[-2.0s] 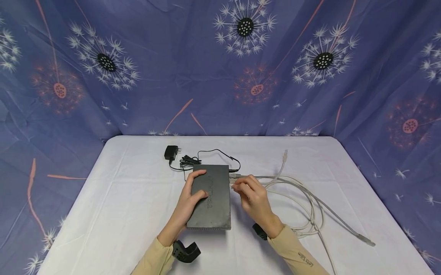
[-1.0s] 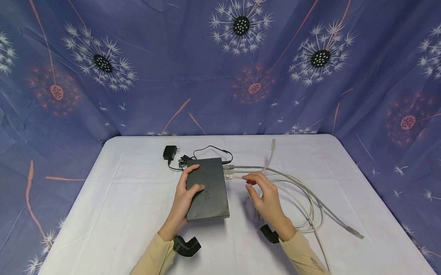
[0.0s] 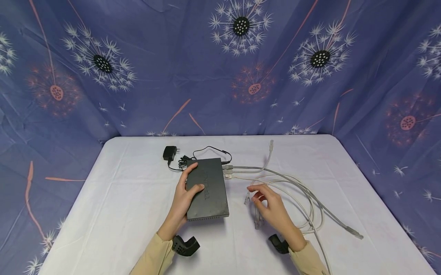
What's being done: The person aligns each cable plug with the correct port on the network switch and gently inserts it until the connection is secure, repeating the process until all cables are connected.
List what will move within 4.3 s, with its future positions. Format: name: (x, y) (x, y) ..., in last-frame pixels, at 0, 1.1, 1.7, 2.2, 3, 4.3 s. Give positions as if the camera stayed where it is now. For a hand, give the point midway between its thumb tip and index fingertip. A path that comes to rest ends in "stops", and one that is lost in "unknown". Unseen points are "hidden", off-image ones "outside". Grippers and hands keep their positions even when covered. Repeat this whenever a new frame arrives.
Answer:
right hand: (253, 195) (251, 200) (249, 199) (248, 200) (253, 205) (248, 197)

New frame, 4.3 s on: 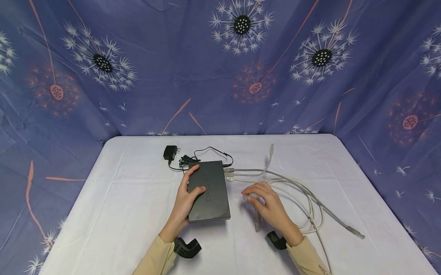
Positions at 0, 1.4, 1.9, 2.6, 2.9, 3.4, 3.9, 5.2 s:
white ethernet cable: (247, 196) (244, 191) (243, 190) stops
left hand: (205, 177) (206, 178) (208, 178) (210, 179) (210, 179) (210, 179) (211, 180) (215, 181)
right hand: (249, 197) (246, 192) (245, 191) (241, 189) (241, 190) (241, 190) (240, 191) (246, 192)

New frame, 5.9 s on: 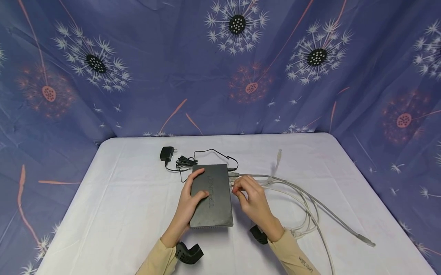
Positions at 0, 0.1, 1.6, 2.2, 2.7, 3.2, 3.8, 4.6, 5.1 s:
right hand: (238, 192) (237, 191) (260, 192) (261, 200) (261, 207) (261, 218) (260, 223) (258, 226) (257, 225)

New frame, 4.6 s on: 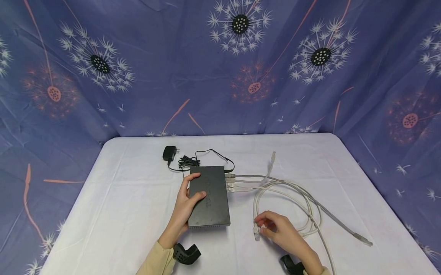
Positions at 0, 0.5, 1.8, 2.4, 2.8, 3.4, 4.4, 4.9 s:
white ethernet cable: (262, 226) (262, 224) (262, 206) (262, 200) (260, 199) (255, 200) (247, 197) (243, 196)
right hand: (260, 227) (259, 225) (264, 206) (263, 200) (262, 199) (256, 202) (250, 198) (248, 198)

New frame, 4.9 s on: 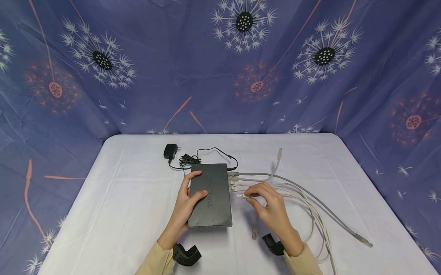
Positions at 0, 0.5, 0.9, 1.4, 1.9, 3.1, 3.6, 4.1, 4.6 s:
right hand: (250, 198) (246, 198) (244, 198) (242, 198) (241, 199) (241, 199) (243, 197) (251, 197) (258, 199)

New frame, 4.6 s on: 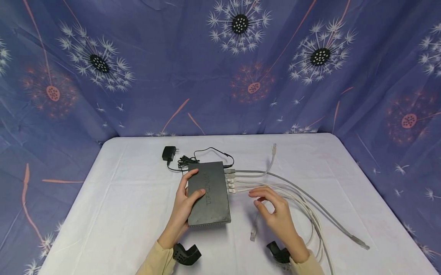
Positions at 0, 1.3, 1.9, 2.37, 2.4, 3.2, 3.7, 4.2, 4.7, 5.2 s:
white ethernet cable: (254, 233) (254, 233) (253, 231) (253, 231) (253, 231) (251, 232) (252, 222) (255, 216) (256, 208) (255, 200)
right hand: (256, 199) (257, 224) (255, 232) (255, 232) (255, 232) (255, 233) (255, 224) (257, 217) (260, 210) (260, 203)

